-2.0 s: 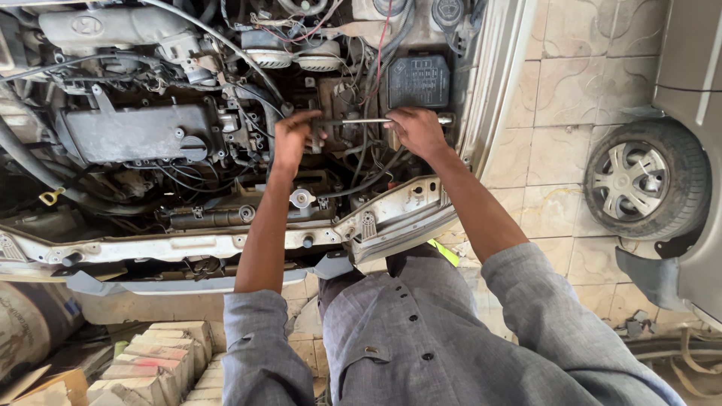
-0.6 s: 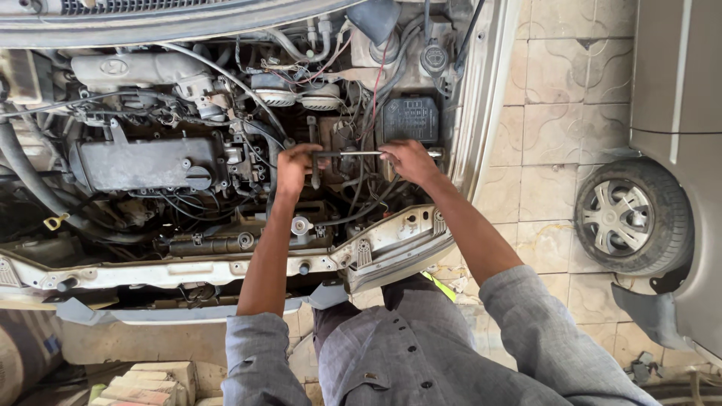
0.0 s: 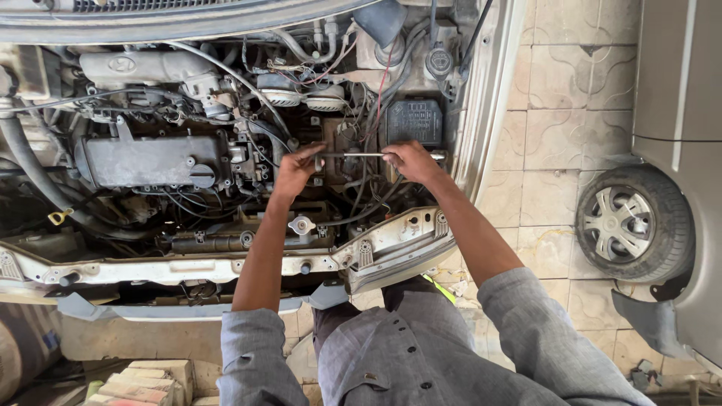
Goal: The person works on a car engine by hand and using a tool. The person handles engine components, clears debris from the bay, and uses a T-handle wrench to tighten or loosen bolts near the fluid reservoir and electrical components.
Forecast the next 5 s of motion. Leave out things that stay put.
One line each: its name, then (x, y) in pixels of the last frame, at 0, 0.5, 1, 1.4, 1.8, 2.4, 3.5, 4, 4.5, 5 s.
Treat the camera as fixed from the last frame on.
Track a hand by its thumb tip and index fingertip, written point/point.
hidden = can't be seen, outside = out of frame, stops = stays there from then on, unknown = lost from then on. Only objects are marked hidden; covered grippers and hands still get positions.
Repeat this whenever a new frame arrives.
left hand: (322, 162)/(324, 143) (313, 152)/(314, 140) (320, 152)/(314, 151) (316, 163)/(316, 142) (323, 150)/(313, 150) (320, 159)/(314, 142) (302, 149)/(299, 126) (302, 163)/(316, 147) (311, 154)/(316, 140) (316, 149)/(309, 137)

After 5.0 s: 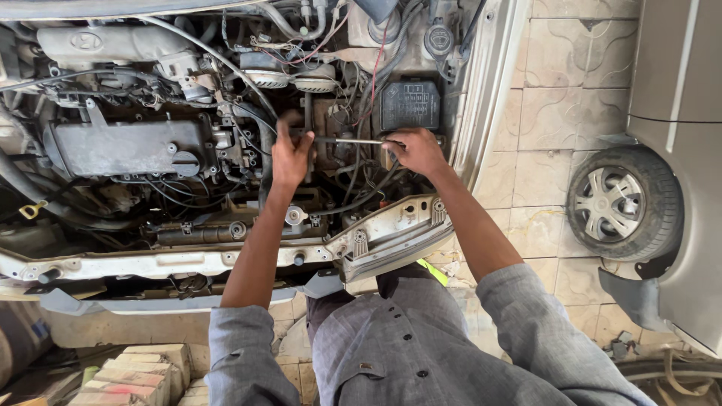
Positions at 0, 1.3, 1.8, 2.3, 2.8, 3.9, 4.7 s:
left hand: (310, 135)/(302, 122) (306, 145)/(311, 125) (303, 130)/(306, 119) (296, 155)/(309, 132) (306, 139)/(296, 127) (300, 150)/(301, 122) (306, 137)/(295, 126)

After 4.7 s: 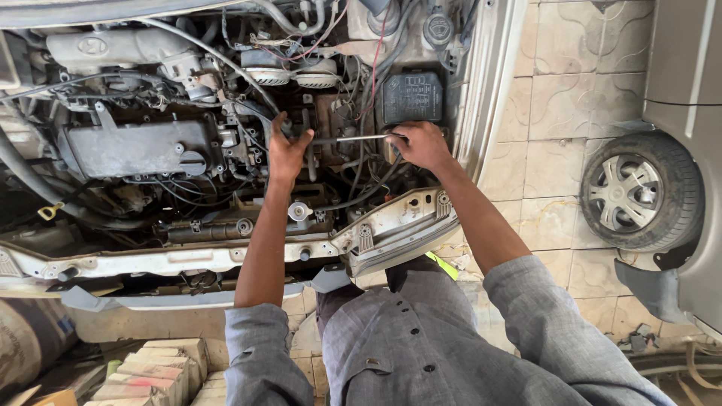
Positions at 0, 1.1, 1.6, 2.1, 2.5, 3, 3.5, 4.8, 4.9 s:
left hand: (309, 131)/(298, 120) (306, 135)/(307, 121) (308, 135)/(303, 129) (308, 144)/(304, 127) (309, 127)/(301, 123) (315, 141)/(310, 127) (301, 138)/(299, 110) (308, 160)/(313, 138) (314, 159)/(316, 147)

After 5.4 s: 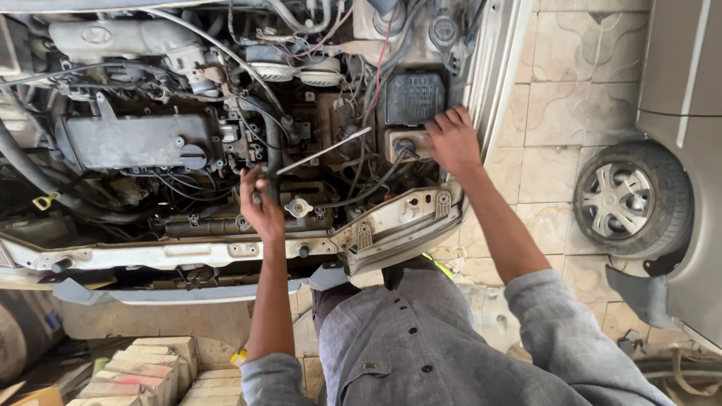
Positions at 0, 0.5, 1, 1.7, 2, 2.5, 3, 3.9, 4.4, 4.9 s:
metal T-handle wrench: (318, 153) (309, 191) (303, 196) (301, 199) (297, 200) stops
left hand: (260, 178)/(263, 171) (257, 207)/(260, 202) (255, 209)/(258, 202) stops
right hand: (427, 137)/(429, 128) (441, 143)/(439, 142) (446, 148)/(441, 147) (440, 145)/(437, 147) (437, 144)/(436, 146) (429, 140)/(436, 146) (437, 137)/(438, 142) (435, 140)/(435, 144) outside (332, 168)/(328, 149)

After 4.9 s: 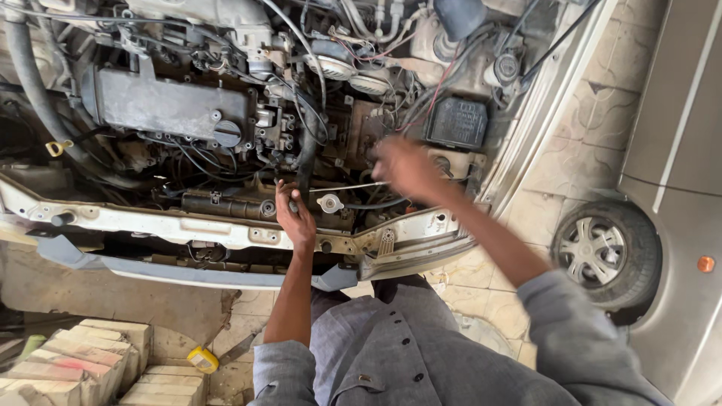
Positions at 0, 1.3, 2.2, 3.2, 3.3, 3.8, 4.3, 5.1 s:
metal T-handle wrench: (336, 188) (381, 188) (362, 191) (358, 179) (359, 179) (356, 180) (371, 191) (367, 186)
black reservoir cap with hose: (439, 163) (439, 163) hidden hidden (421, 163) (435, 159) (402, 137) (313, 134)
left hand: (294, 189)/(295, 188) (373, 177)/(355, 155) (422, 170)/(440, 145) (414, 174)/(421, 145) (421, 174)/(427, 144) (435, 170)/(434, 144) (409, 147)/(394, 133) (332, 130)/(315, 136)
right hand: (384, 163)/(383, 144) (397, 198)/(401, 193) (389, 205)/(394, 202) (399, 195)/(400, 193) (399, 196)/(399, 191) (399, 200)/(400, 201) (396, 197)/(398, 194) (391, 195)/(396, 192)

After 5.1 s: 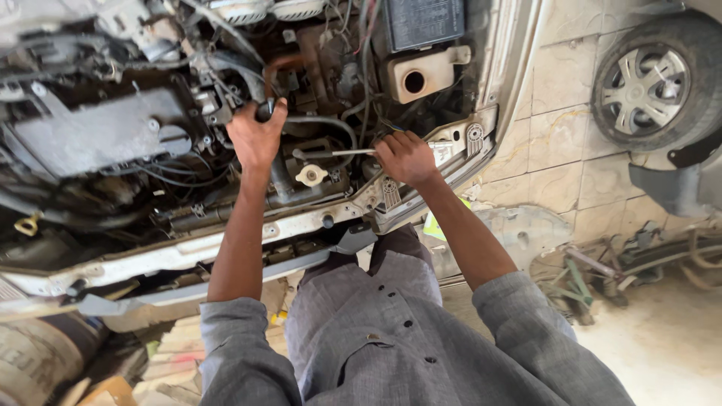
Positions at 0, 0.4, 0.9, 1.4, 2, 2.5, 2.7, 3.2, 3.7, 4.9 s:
metal T-handle wrench: (346, 152) (347, 163) (358, 161) (357, 156) (356, 151) (355, 152) (353, 152) (350, 152) (355, 151) (370, 160)
beige plastic coolant reservoir: (422, 76) (422, 76) (422, 76) (425, 74) (408, 83) (392, 80) (391, 79) (390, 73) (405, 72) (405, 85)
black reservoir cap with hose: (266, 109) (268, 109) (326, 77) (326, 77) (326, 77) hidden hidden hidden hidden hidden
left hand: (280, 101)/(265, 115) (290, 106)/(248, 85) (404, 103)/(409, 79) (447, 79)/(445, 42) (409, 83)/(410, 75) (386, 77)/(381, 59) (384, 76)/(380, 58) (390, 65)/(380, 53) (390, 108)/(389, 50) (358, 118)/(361, 116)

